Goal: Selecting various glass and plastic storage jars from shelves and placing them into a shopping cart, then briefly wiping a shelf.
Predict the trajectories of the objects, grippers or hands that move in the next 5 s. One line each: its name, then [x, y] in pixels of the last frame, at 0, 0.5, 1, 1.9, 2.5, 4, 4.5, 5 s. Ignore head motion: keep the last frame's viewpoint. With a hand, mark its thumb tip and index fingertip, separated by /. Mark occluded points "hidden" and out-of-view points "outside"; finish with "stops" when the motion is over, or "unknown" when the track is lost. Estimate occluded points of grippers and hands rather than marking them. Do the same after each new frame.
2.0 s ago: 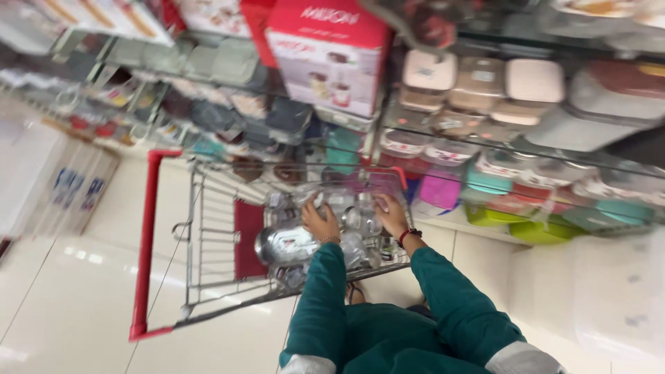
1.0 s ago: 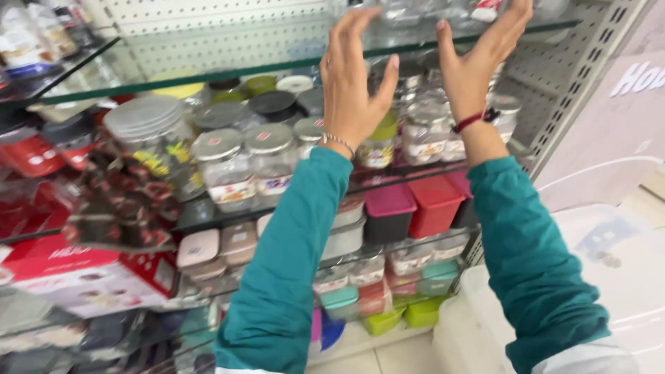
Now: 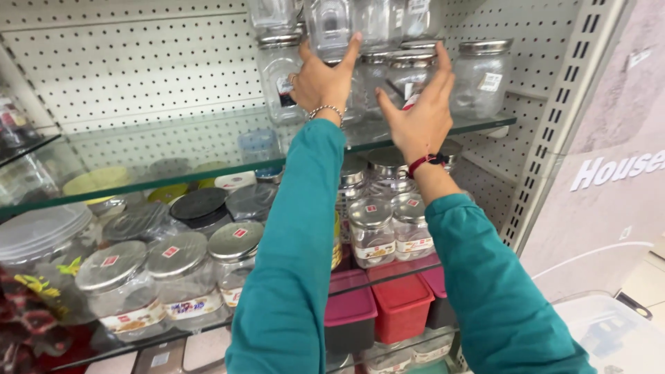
stacked pair of square glass jars: [332, 52] [340, 55] [213, 127] outside outside hidden hidden hidden
round glass jar with steel lid: [408, 85] [416, 82] [352, 110] outside outside hidden hidden hidden
stacked glass jars with black label: [279, 57] [279, 57] hidden hidden hidden hidden [304, 43] [299, 37]
stacked glass jars with red-white label: [376, 50] [376, 50] hidden hidden hidden hidden [392, 45] [392, 36]
left hand: [363, 39]/[307, 45] [367, 37]/[322, 41] [215, 81]/[179, 71] outside outside [330, 80]/[302, 64] [323, 1]/outside [320, 3]/outside
right hand: [379, 91]/[444, 43] [382, 88]/[449, 47] [334, 113]/[392, 83] outside outside unknown

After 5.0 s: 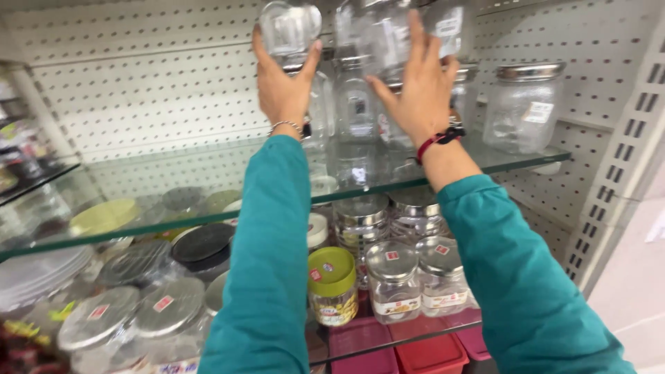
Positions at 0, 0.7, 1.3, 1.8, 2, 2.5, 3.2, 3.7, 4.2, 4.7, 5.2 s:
stacked glass jars with black label: [297, 78] [301, 74] [147, 143] outside outside outside outside hidden hidden hidden hidden
stacked glass jars with red-white label: [393, 78] [385, 78] [327, 119] outside outside outside outside hidden hidden hidden hidden
frosted jar with steel lid and spoon: [523, 108] [523, 108] [523, 108] [523, 108] [523, 108] [523, 108] [523, 108] [523, 108] [523, 108] [523, 108] [561, 72]
round glass jar with brown label: [459, 104] [459, 104] [459, 104] [459, 104] [459, 104] [459, 104] [459, 104] [459, 104] [459, 104] [459, 104] [469, 84]
left hand: [319, 44]/[252, 24] [319, 51]/[270, 31] [181, 75]/[129, 38] outside outside outside outside outside [332, 207]/[314, 159] [481, 80]/[447, 34] [499, 88]/[436, 70]
right hand: [369, 79]/[422, 14] [366, 83]/[414, 14] [342, 107]/[404, 54] outside/[15, 364] outside outside outside outside/[196, 367] [457, 153]/[522, 104] [506, 97]/[618, 28] [527, 87]/[616, 44]

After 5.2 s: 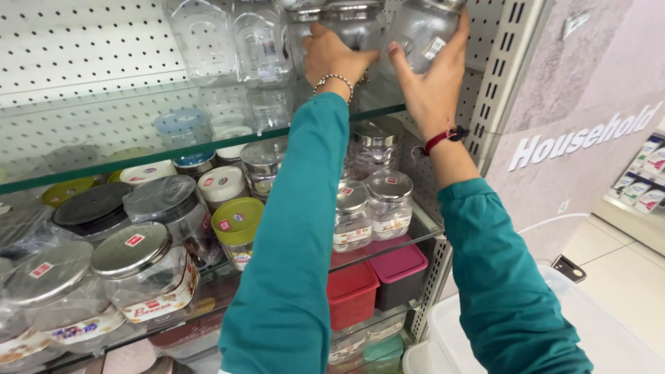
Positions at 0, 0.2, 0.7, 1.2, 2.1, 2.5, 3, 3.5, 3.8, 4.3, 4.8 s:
frosted jar with steel lid and spoon: [424, 33] [417, 37] [209, 28] [109, 34] [114, 35] [92, 18] [89, 23] outside outside outside outside
round glass jar with brown label: [353, 42] [332, 35] [186, 60] [79, 57] [85, 62] [137, 68] [129, 76] [106, 50] outside outside outside
large square jar with steel lid: [260, 44] [260, 44] [260, 44] [260, 44] [249, 51] [263, 34] [225, 62] [239, 53] [130, 77] outside outside
left hand: [377, 48]/[318, 25] [353, 33]/[313, 28] [151, 35]/[197, 10] [124, 52]/[53, 38] [131, 61]/[75, 39] [71, 38]/[67, 28] [49, 32]/[83, 34] outside/[57, 25] outside unknown
right hand: [394, 49]/[465, 7] [392, 43]/[458, 4] [265, 1]/outside [188, 23]/outside [215, 10]/outside outside outside/[193, 6] outside/[199, 2] outside outside outside

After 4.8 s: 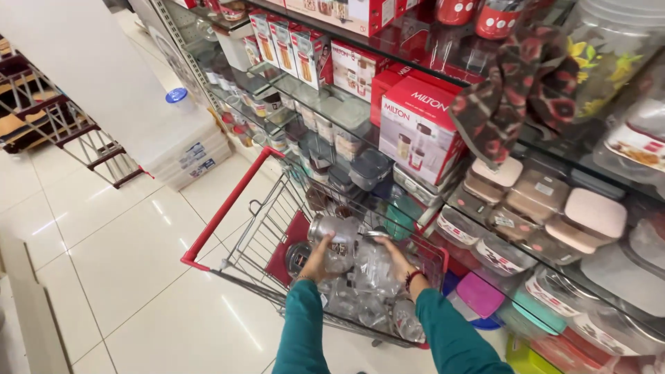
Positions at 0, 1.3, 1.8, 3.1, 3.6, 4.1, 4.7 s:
frosted jar with steel lid and spoon: [332, 233] [350, 241] hidden hidden hidden hidden hidden
left hand: [328, 229]/[326, 232] [363, 241]/[361, 230] [517, 161]/[525, 138] unknown
right hand: [379, 238]/[378, 236] [398, 247]/[397, 247] [557, 164]/[560, 145] unknown

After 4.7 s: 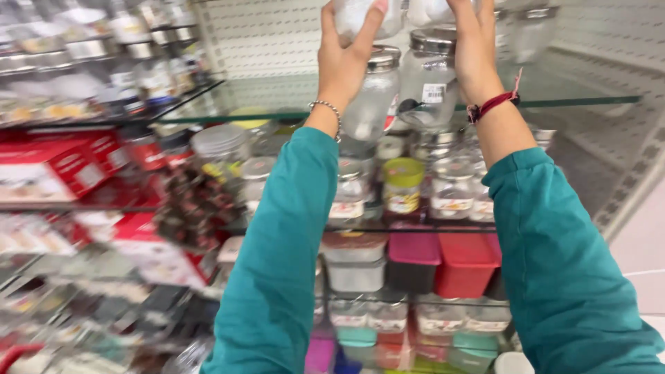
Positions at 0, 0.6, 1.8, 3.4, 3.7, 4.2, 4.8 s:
stacked pair of round frosted jars: [369, 62] [130, 242] outside hidden hidden hidden hidden
stacked frosted jars with barcode stickers: [430, 52] [209, 214] [183, 363] hidden hidden hidden hidden
large square jar with sideways jar on top: [438, 4] [438, 4] [438, 4] [438, 4] [438, 4] outside outside
stacked large and small square jars: [474, 2] [474, 2] [474, 2] [474, 2] [474, 2] [474, 2] outside
left hand: [379, 13]/[350, 0] [116, 236]/[106, 227] outside outside outside outside outside
right hand: outside [204, 193]/[214, 177] [180, 358]/[187, 344] outside outside outside outside

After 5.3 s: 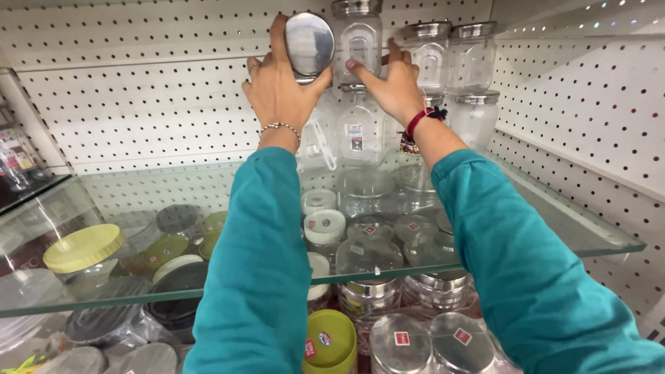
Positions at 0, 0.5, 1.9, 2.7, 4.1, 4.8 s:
large square jar with sideways jar on top: [311, 91] [293, 97] [169, 168] hidden outside hidden
stacked large and small square jars: [361, 88] [361, 86] [351, 158] hidden outside outside
left hand: [328, 68]/[281, 13] [315, 67]/[256, 17] [271, 61]/outside unknown
right hand: [350, 66]/[398, 36] [344, 63]/[382, 46] [372, 38]/[321, 87] outside outside outside

